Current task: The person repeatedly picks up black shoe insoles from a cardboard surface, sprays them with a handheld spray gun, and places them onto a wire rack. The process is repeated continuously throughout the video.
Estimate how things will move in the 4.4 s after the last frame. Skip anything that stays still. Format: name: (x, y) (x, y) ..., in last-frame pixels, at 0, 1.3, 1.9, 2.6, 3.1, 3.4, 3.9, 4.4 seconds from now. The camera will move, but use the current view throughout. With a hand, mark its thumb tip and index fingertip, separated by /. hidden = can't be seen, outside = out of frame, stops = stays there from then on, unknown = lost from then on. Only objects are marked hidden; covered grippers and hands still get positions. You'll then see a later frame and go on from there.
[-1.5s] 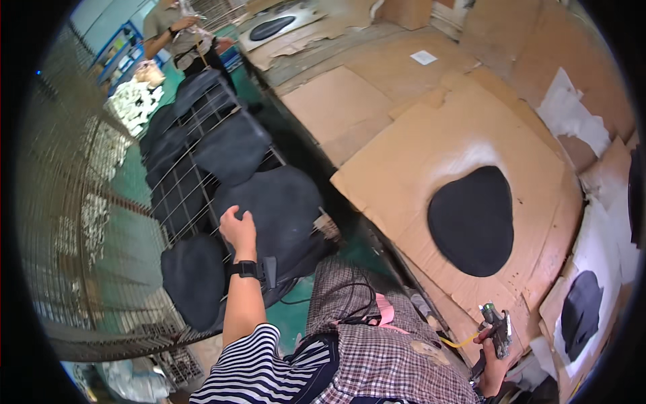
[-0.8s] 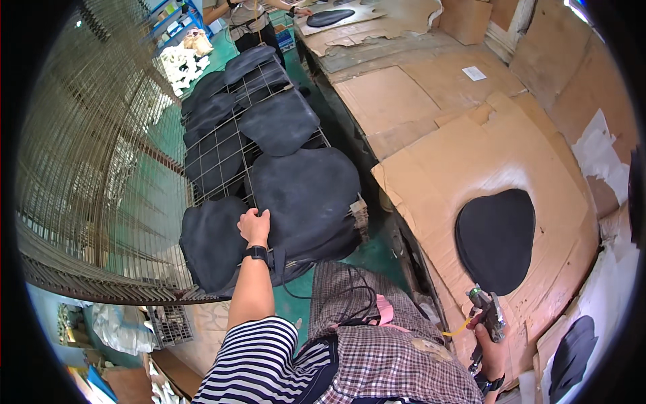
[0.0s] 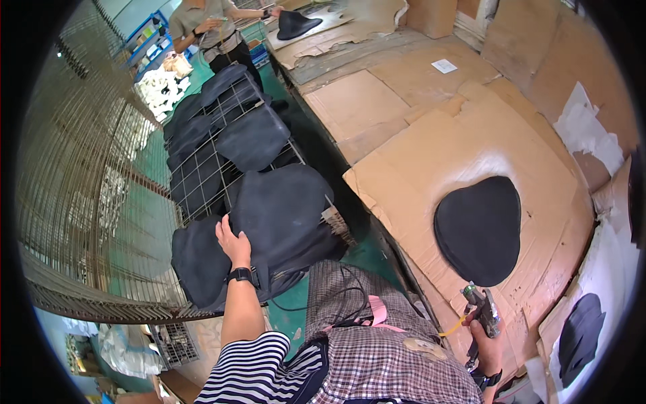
metal spray gun: (483, 309) (491, 378) (479, 386) (493, 392) (509, 382) (497, 392) (500, 401) (491, 402)
left hand: (240, 233)/(226, 217) (389, 205)/(387, 184) (390, 209)/(392, 196) (405, 211)/(408, 205) (428, 216)/(430, 212) (430, 214)/(431, 204) (431, 217)/(431, 214) (436, 217)/(437, 217)
right hand: (472, 323)/(480, 300) (471, 387)/(494, 367) (461, 393)/(484, 374) (476, 399)/(495, 382) (493, 389)/(512, 371) (482, 399)/(503, 380) outside/(503, 390) outside/(496, 391)

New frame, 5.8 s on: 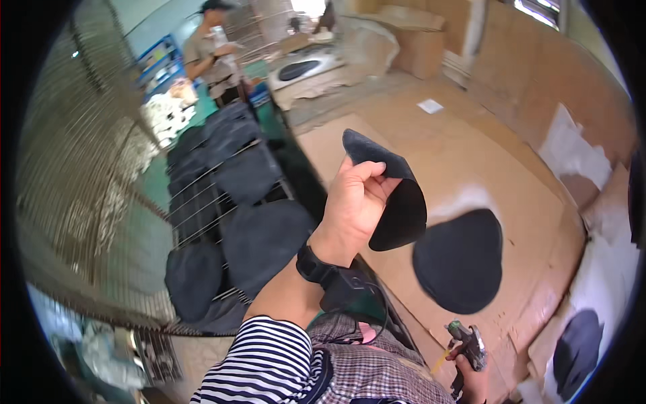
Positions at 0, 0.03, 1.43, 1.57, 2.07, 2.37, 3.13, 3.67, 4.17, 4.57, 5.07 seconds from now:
metal spray gun: (468, 343) (466, 340) (360, 299) (356, 294) (401, 300) (414, 317) (464, 390) outside outside outside outside
black rounded insole sheet: (392, 192) (376, 193) (182, 213) (182, 213) (182, 213) (182, 213) hidden hidden hidden hidden hidden
hinged wire rack tray: hidden hidden hidden hidden (104, 206) (200, 200) (245, 192) stops
left hand: (373, 165)/(369, 148) (357, 166)/(351, 148) (144, 239)/(131, 238) (108, 261)/(85, 266) (106, 276)/(87, 275) (175, 282)/(174, 271) outside outside (372, 271)/(375, 270) (371, 286)/(379, 278) (376, 279)/(381, 271)
right hand: (456, 357)/(461, 340) (455, 354)/(457, 342) (350, 315)/(358, 292) (349, 312)/(354, 288) (395, 318)/(392, 298) (403, 334)/(406, 310) (442, 395)/(471, 378) outside/(462, 399) outside outside/(448, 396) outside

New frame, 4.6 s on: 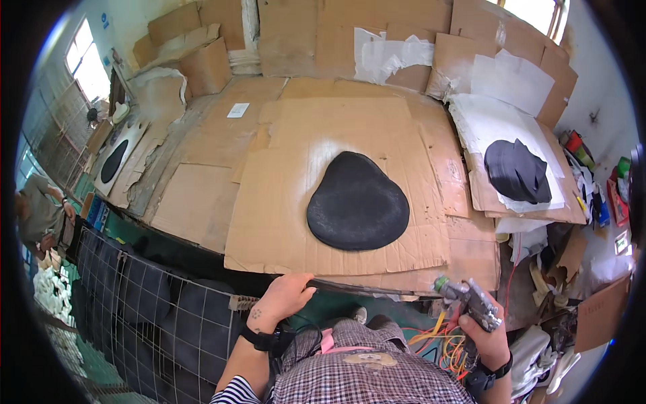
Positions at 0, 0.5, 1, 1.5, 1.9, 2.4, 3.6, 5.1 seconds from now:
metal spray gun: (471, 301) (493, 301) (495, 260) (493, 281) (499, 280) (504, 265) (486, 263) (350, 278)
black rounded insole sheet: (356, 204) (356, 204) (356, 204) (356, 204) (356, 204) (358, 203) (363, 178) outside
left hand: (312, 289)/(311, 278) (309, 280)/(307, 270) (317, 275)/(314, 268) (307, 246)/(306, 244) (309, 231)/(304, 222) (310, 233)/(307, 231) (333, 167)/(328, 151) outside
right hand: (460, 319)/(463, 294) (484, 318)/(485, 292) (487, 271)/(489, 259) (490, 296)/(488, 273) (492, 297)/(492, 274) (496, 279)/(496, 258) (480, 277)/(478, 260) (360, 296)/(345, 281)

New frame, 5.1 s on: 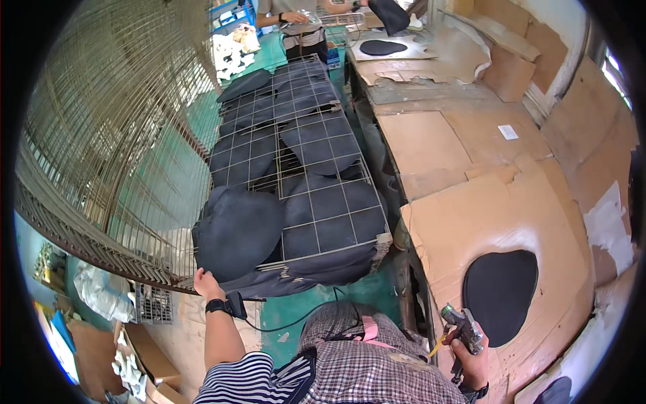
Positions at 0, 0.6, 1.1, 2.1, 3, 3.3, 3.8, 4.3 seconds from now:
metal spray gun: (464, 327) (475, 347) outside outside outside outside outside outside
left hand: (206, 273)/(205, 267) (203, 261)/(194, 266) (394, 204)/(395, 194) (419, 243)/(423, 235) (424, 250)/(429, 245) (444, 258)/(446, 255) (459, 259)/(461, 253) (459, 263)/(462, 256)
right hand: (453, 343)/(458, 324) (462, 359)/(472, 339) outside outside outside outside outside outside

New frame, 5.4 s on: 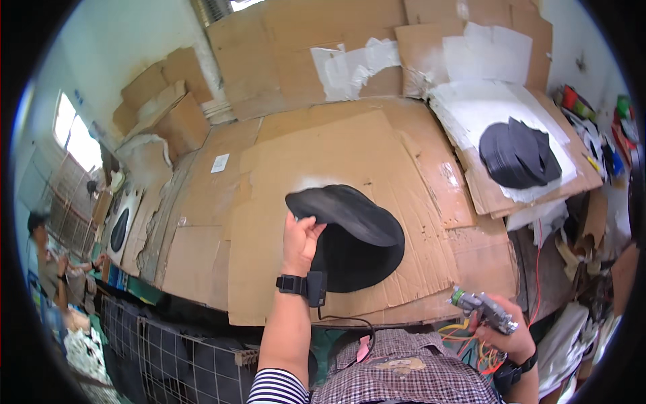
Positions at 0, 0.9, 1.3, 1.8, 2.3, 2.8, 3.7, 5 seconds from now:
metal spray gun: (486, 310) (363, 307) (340, 318) (354, 314) (375, 304) (333, 348) hidden hidden
black rounded insole sheet: (345, 214) (173, 370) (206, 379) stops
left hand: (313, 219)/(303, 198) (201, 398)/(180, 395) outside (253, 391)/(253, 388) (265, 354)/(268, 352) outside outside outside
right hand: (477, 335)/(478, 300) (373, 325)/(354, 299) (351, 336)/(333, 314) (363, 331)/(346, 310) (382, 319)/(371, 305) (348, 358)/(350, 349) outside outside

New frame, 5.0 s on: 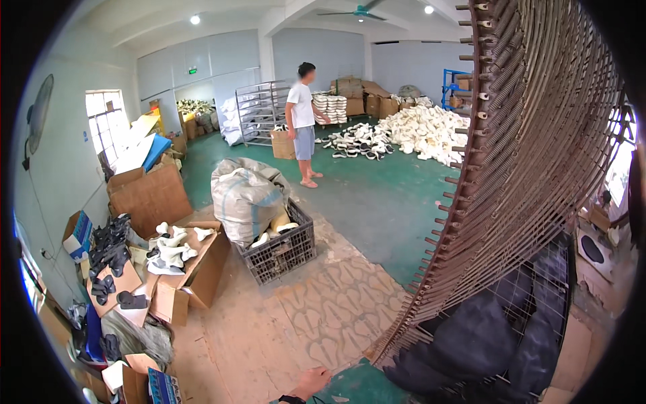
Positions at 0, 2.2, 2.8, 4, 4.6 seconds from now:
left hand: (329, 373)/(329, 376) (434, 350)/(429, 356) (431, 340)/(427, 338) (428, 320)/(427, 311) (390, 347)/(390, 345)

